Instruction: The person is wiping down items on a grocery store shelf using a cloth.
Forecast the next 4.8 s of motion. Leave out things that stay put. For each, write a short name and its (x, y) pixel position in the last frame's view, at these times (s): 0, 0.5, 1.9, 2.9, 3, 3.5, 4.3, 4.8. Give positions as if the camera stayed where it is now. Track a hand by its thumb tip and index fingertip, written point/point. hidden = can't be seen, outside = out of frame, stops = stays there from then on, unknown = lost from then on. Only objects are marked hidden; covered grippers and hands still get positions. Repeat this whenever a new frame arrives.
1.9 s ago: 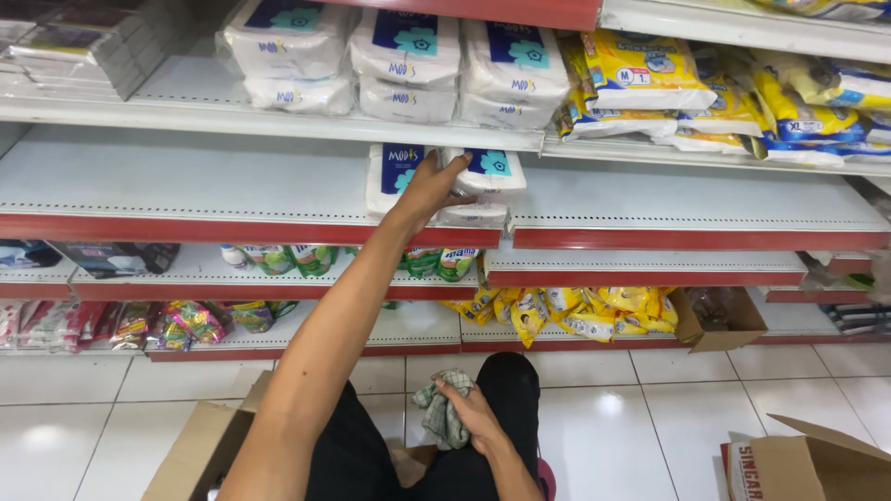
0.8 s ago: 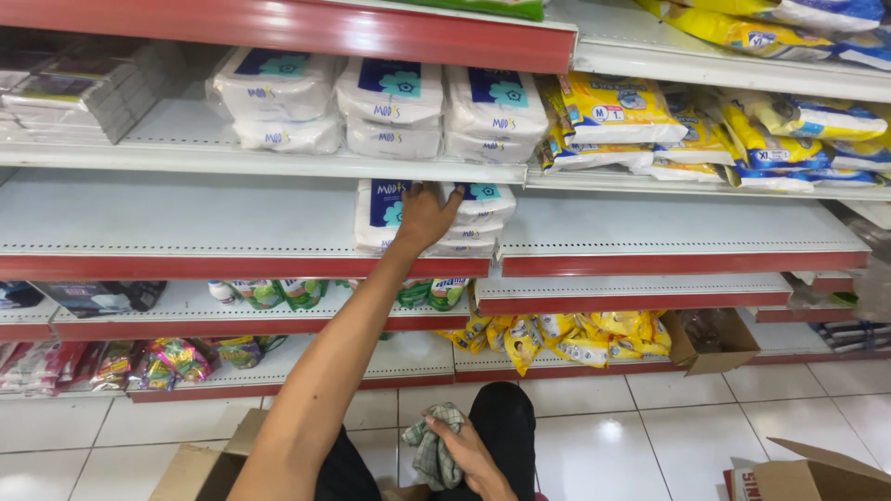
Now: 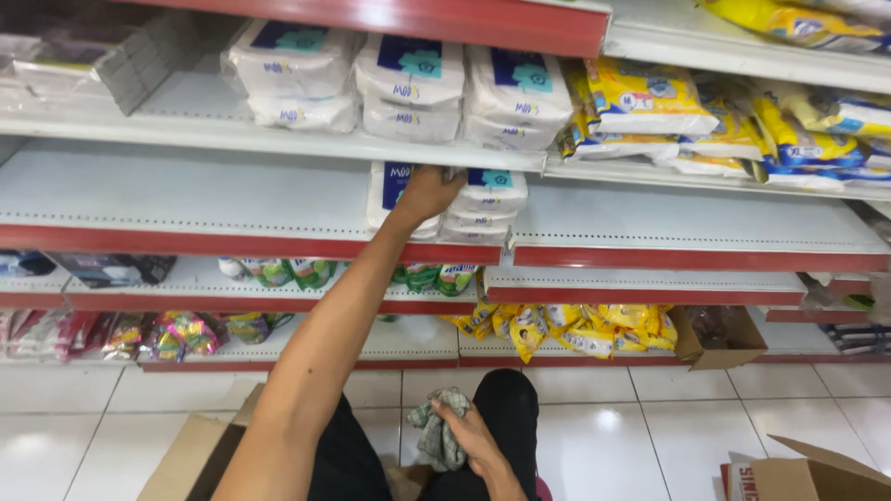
green checked cloth: (440, 429) (435, 437) (387, 463) outside outside (335, 482) (279, 482) (286, 484)
open brown cardboard box: (212, 456) outside outside outside stops
small brown stool: (405, 483) (405, 483) (405, 483) outside outside outside outside outside
white and blue Modis cotton pack: (491, 186) (480, 202) stops
left hand: (463, 174)/(452, 160) (285, 389)/(274, 370) outside outside outside outside (115, 499)/(73, 491) outside
right hand: (435, 400)/(428, 400) (426, 411)/(420, 408) (373, 436)/(380, 441) outside outside (311, 482)/(344, 478) (269, 448)/(271, 454) (275, 450)/(276, 455)

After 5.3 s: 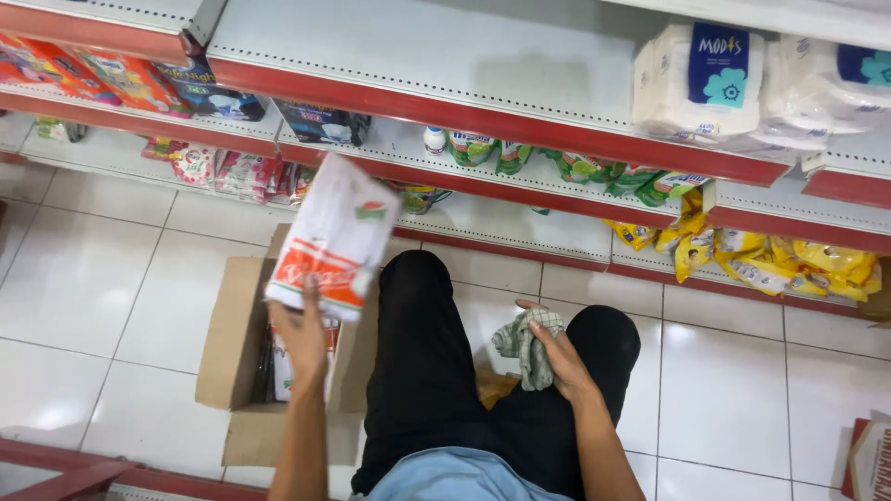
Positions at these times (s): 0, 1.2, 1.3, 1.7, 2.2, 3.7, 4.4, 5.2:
green checked cloth: (528, 345) (551, 323) (558, 310) (509, 308) (522, 311) (461, 321) (535, 275) (457, 397)
white and orange Vegasa pack: (333, 237) (475, 326) (484, 331) (490, 316) (514, 321) (502, 320) (502, 326) (486, 304)
left hand: (310, 281)/(299, 278) (478, 294)/(514, 306) (482, 292)/(517, 305) (491, 285)/(519, 301) (464, 284)/(542, 303) (471, 292)/(510, 302) (478, 279)/(516, 285) (469, 263)/(535, 275)
right hand: (528, 321)/(517, 306) (553, 299)/(563, 272) (559, 290)/(574, 259) (493, 321)/(526, 276) (510, 332)/(533, 290) (457, 346)/(450, 308) (500, 302)/(521, 257) (458, 418)/(434, 391)

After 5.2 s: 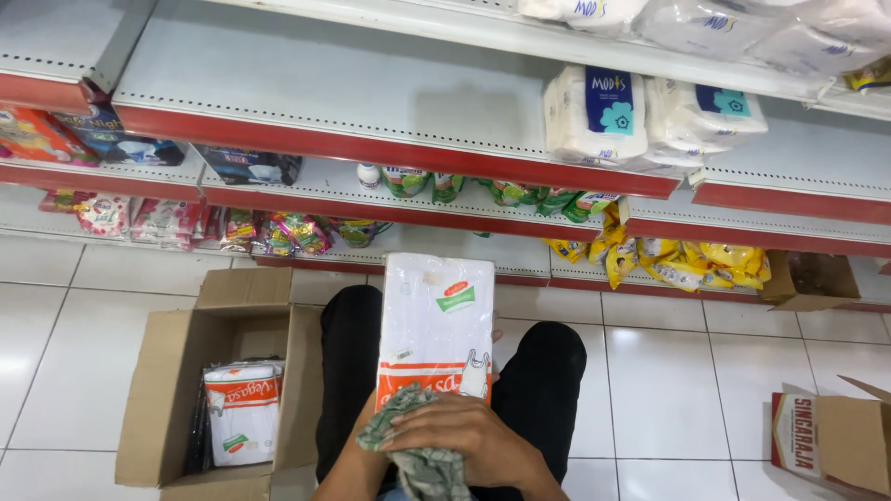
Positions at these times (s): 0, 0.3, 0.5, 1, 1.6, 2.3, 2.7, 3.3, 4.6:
green checked cloth: (418, 443) (496, 331) (491, 300) (443, 401) (536, 297) (562, 311) (545, 333) (546, 362) (493, 295)
white and orange Vegasa pack: (436, 341) (446, 355) (449, 350) (428, 320) (459, 356) (472, 358) (462, 344) (422, 299) (504, 370)
left hand: (414, 302)/(480, 305) (415, 312)/(474, 316) (417, 316)/(474, 320) (391, 338)/(441, 342) (421, 335)/(475, 340) (458, 336)/(466, 333) (440, 320)/(455, 319) (373, 275)/(389, 262) (462, 330)/(496, 336)
right hand: (421, 463)/(393, 441) (471, 354)/(494, 302) (467, 323)/(484, 275) (434, 411)/(429, 379) (518, 300)/(533, 281) (547, 309)/(554, 295) (524, 328)/(533, 310) (514, 367)/(523, 348) (470, 319)/(486, 262)

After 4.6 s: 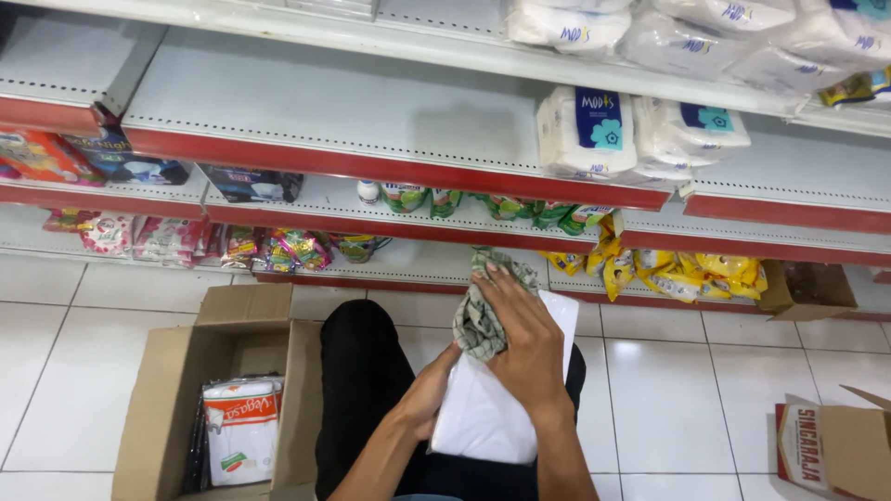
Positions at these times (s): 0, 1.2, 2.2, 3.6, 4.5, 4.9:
green checked cloth: (487, 303) (521, 306) (508, 314) (524, 371) (442, 424) (498, 386)
white and orange Vegasa pack: (501, 379) (488, 374) (466, 364) (425, 311) (436, 315) (393, 318)
left hand: (459, 340)/(493, 346) (462, 345)/(481, 340) (434, 335)/(452, 328) (378, 304)/(406, 289) (406, 328)/(451, 324) (335, 323)/(396, 305)
right hand: (466, 328)/(479, 272) (497, 339)/(525, 278) (476, 338)/(503, 286) (498, 374)/(509, 351) (426, 426)/(438, 394) (485, 393)/(497, 359)

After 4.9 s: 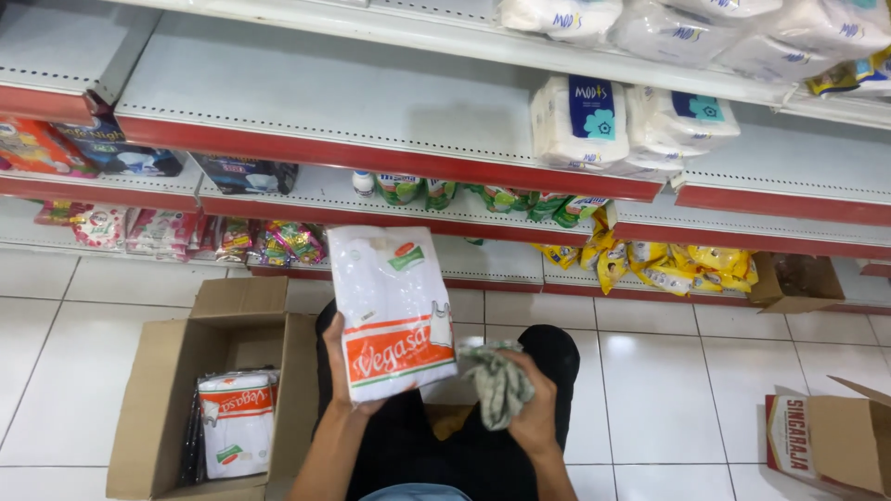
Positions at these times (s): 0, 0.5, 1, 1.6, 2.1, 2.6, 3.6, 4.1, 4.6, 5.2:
green checked cloth: (496, 380) (570, 359) stops
white and orange Vegasa pack: (391, 312) (382, 226) (442, 151) (443, 117) (452, 116) (472, 116) (497, 116) stops
left hand: (333, 317)/(394, 299) (335, 231)/(383, 225) (392, 130)/(434, 136) (427, 119)/(387, 96) (452, 169)/(446, 124) (465, 160)/(476, 129) (484, 162)/(496, 129) (484, 162)/(496, 128) stops
right hand: (483, 387)/(495, 353) (565, 355)/(570, 345) (562, 351)/(565, 344) stops

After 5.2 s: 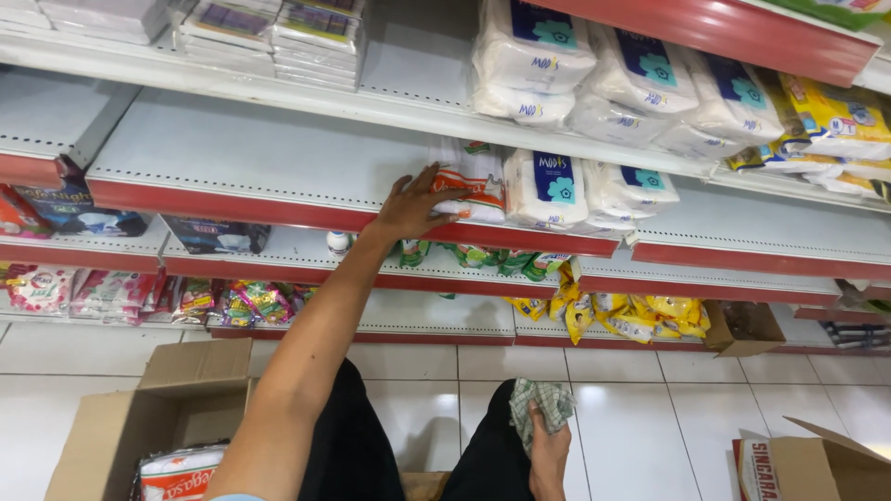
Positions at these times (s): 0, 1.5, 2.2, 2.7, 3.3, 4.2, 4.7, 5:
green checked cloth: (540, 409) (504, 401) (508, 401) (510, 398) (518, 385) (367, 432) (397, 398) (370, 441)
white and orange Vegasa pack: (181, 477) (181, 477) outside (152, 460) (458, 370) (428, 391) (414, 401) (402, 386)
left hand: (455, 220)/(465, 191) outside (209, 479)/(198, 454) (174, 458)/(146, 456) (414, 391)/(414, 392) unknown
right hand: (533, 404)/(537, 401) (494, 399)/(496, 392) (497, 398)/(502, 389) (502, 395)/(505, 387) (506, 375)/(491, 367) (363, 459)/(367, 411) (398, 426)/(384, 379) (381, 477)/(356, 430)

